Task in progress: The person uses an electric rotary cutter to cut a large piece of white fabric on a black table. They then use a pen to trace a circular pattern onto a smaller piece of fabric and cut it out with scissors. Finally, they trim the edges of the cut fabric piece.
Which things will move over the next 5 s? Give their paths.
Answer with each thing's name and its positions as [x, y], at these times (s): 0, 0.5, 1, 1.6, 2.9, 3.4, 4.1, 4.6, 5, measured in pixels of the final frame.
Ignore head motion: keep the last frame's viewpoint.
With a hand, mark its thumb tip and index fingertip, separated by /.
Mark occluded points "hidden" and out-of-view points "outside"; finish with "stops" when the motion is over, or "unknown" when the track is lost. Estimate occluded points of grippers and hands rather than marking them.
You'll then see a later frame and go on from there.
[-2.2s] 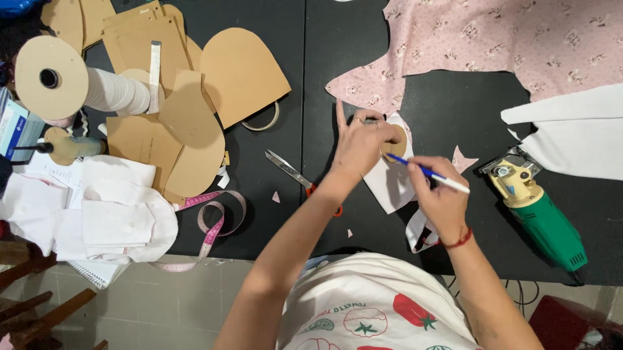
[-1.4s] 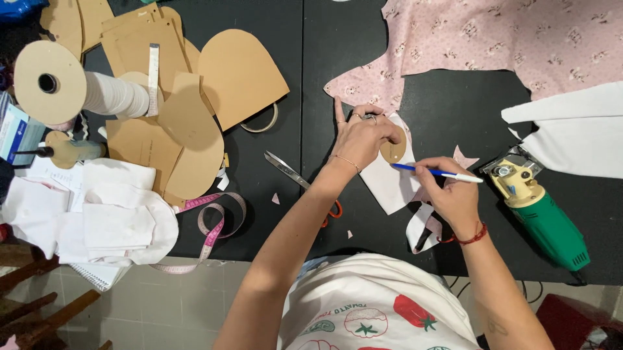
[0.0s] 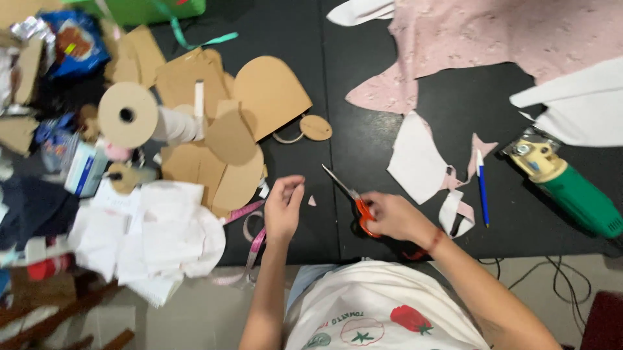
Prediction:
orange-handled scissors: [354, 197] [448, 252] [433, 225] [438, 214] [456, 191] [450, 175] [449, 173] [454, 173] [437, 161]
small white fabric piece: [417, 158] [417, 158] [420, 151] [421, 153] [421, 145] [412, 145] [409, 145] [405, 143] [398, 142]
left hand: [300, 186]/[301, 177] [388, 191]/[393, 189] [432, 174]/[425, 183] [433, 178]/[422, 181] [437, 171]/[430, 172] [427, 159]/[417, 164] [425, 161]/[414, 167] [409, 159]/[404, 161] [402, 156]/[397, 160]
right hand: [369, 227]/[366, 203] [440, 268]/[429, 266] [427, 236]/[413, 237] [422, 224]/[418, 224] [445, 213]/[441, 215] [454, 196]/[442, 200] [450, 197]/[448, 196] [471, 203]/[460, 198] [462, 182]/[441, 187]

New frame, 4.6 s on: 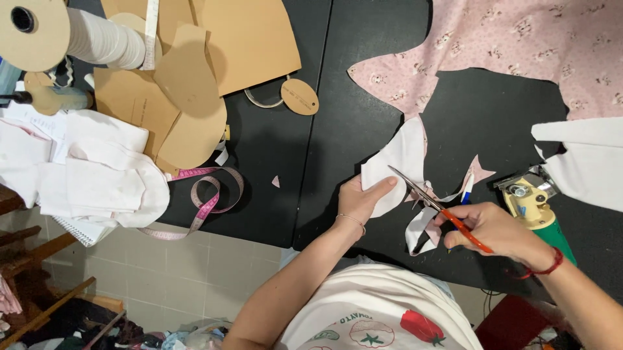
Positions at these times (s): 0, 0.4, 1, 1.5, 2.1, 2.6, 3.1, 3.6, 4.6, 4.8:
orange-handled scissors: [438, 207] [426, 193] [423, 192] [421, 195] [404, 190] [407, 193] [401, 195] [393, 194] [384, 197] [388, 199]
small white fabric piece: [397, 160] [390, 160] [386, 161] [379, 156] [376, 156] [380, 154] [384, 148] [385, 146] stops
left hand: [395, 180]/[390, 176] [388, 179]/[382, 176] [378, 184]/[368, 178] [360, 180]/[351, 167] [362, 179]/[344, 162] [361, 182]/[346, 167] [352, 176]/[347, 170] [359, 182]/[348, 180] [358, 182]/[351, 186] [358, 185]/[352, 187]
right hand: [442, 241]/[433, 229] [442, 222]/[419, 216] [442, 223]/[424, 215] [436, 230]/[421, 215] [413, 219]/[397, 205] [420, 226]/[405, 211] [412, 225]/[395, 212] [396, 234]/[386, 206] [384, 232]/[377, 204] [387, 235]/[381, 206]

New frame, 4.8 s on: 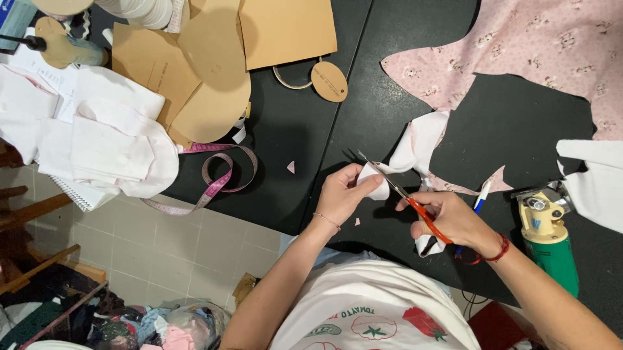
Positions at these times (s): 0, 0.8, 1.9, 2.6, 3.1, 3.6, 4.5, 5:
orange-handled scissors: [407, 197] [410, 202] [407, 206] [426, 240] [410, 215] [413, 195] [453, 184] [439, 193]
small white fabric piece: [420, 143] [418, 144] [416, 147] [428, 139] [427, 137] [437, 150] [457, 146] [455, 146]
white fabric oval: [374, 183] [359, 183] [358, 195] [311, 161] stops
left hand: [382, 180]/[374, 182] [370, 176]/[365, 176] [372, 201]/[365, 193] [421, 150]/[421, 148] [406, 136]/[405, 127] [443, 143]/[429, 136] [465, 156]/[454, 146] [461, 152]/[455, 147]
right hand: [403, 233]/[398, 204] [407, 241]/[402, 215] [411, 247]/[402, 215] [423, 259]/[419, 274] [396, 228]/[384, 227] [405, 201]/[381, 193] [449, 192]/[415, 176] [416, 205]/[410, 193]

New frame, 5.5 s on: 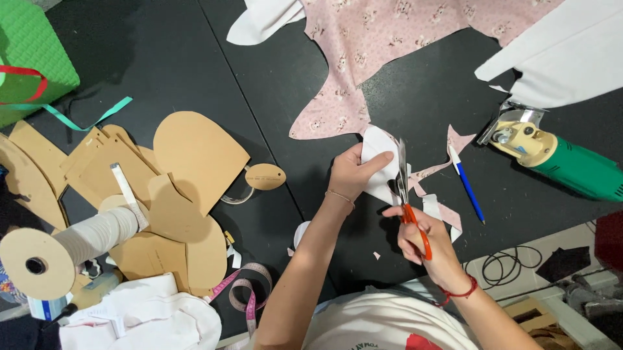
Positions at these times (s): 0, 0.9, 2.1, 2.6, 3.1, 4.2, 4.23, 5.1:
orange-handled scissors: [406, 202] [410, 197] [404, 173] [412, 169] [403, 160] stops
small white fabric piece: [381, 161] [371, 166] [367, 163] [354, 166] [345, 169] [336, 178] [336, 178] [337, 188]
left hand: [390, 155]/[382, 159] [381, 157]/[372, 160] [379, 154]/[371, 160] [364, 162]/[359, 163] [352, 158]/[339, 142] [347, 177]/[330, 134] [347, 177]/[330, 134] [350, 186]/[329, 140]
right hand: [402, 222]/[383, 215] [399, 225]/[399, 210] [404, 202]/[398, 187] [426, 201]/[411, 191] [421, 190]/[403, 178] [426, 185]/[408, 175] [426, 184]/[407, 175] [431, 191]/[411, 181]

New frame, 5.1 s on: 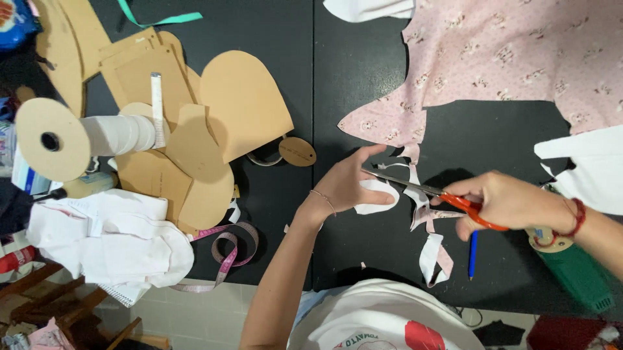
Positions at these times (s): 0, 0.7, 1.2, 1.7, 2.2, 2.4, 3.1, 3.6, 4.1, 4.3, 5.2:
orange-handled scissors: [438, 193] [413, 262] outside outside outside outside outside outside outside outside outside
small white fabric piece: [377, 196] [372, 287] outside outside outside outside outside outside outside outside outside
left hand: [394, 202]/[387, 148] [362, 285]/[359, 277] outside outside outside outside outside outside outside outside outside
right hand: [456, 235]/[440, 218] [394, 324]/[397, 275] outside outside outside outside outside outside outside outside outside

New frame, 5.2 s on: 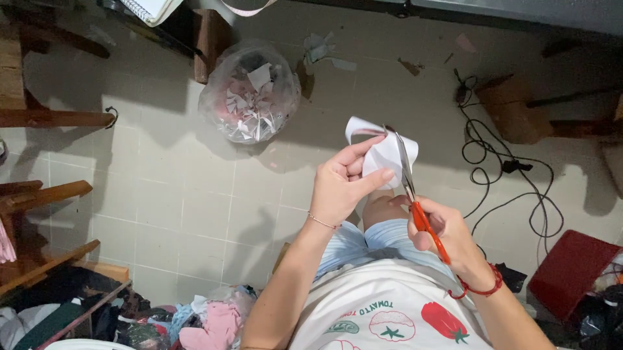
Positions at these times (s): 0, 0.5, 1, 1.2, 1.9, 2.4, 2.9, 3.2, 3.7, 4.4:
orange-handled scissors: [414, 198] [417, 203] [412, 206] [403, 197] [336, 177] [267, 84] [185, 28] [181, 29] [230, 22] [567, 10]
small white fabric piece: [385, 158] [381, 164] [372, 168] [371, 173] [268, 168] [177, 89] [122, 48] [115, 49] [125, 55] outside
left hand: [391, 174]/[380, 139] [388, 173]/[381, 144] [382, 162]/[378, 152] [383, 166]/[379, 159] [273, 156]/[276, 155] [179, 76]/[191, 84] [123, 33]/[132, 38] [115, 30]/[124, 38] [73, 64]/[130, 50] outside
right hand: [417, 243]/[397, 205] [410, 247]/[409, 209] [407, 246]/[398, 207] [405, 238]/[393, 209] [338, 222]/[331, 183] [280, 121]/[280, 111] [196, 54]/[200, 52] [198, 54]/[197, 45] [243, 61]/[241, 41] [532, 43]/[526, 41]

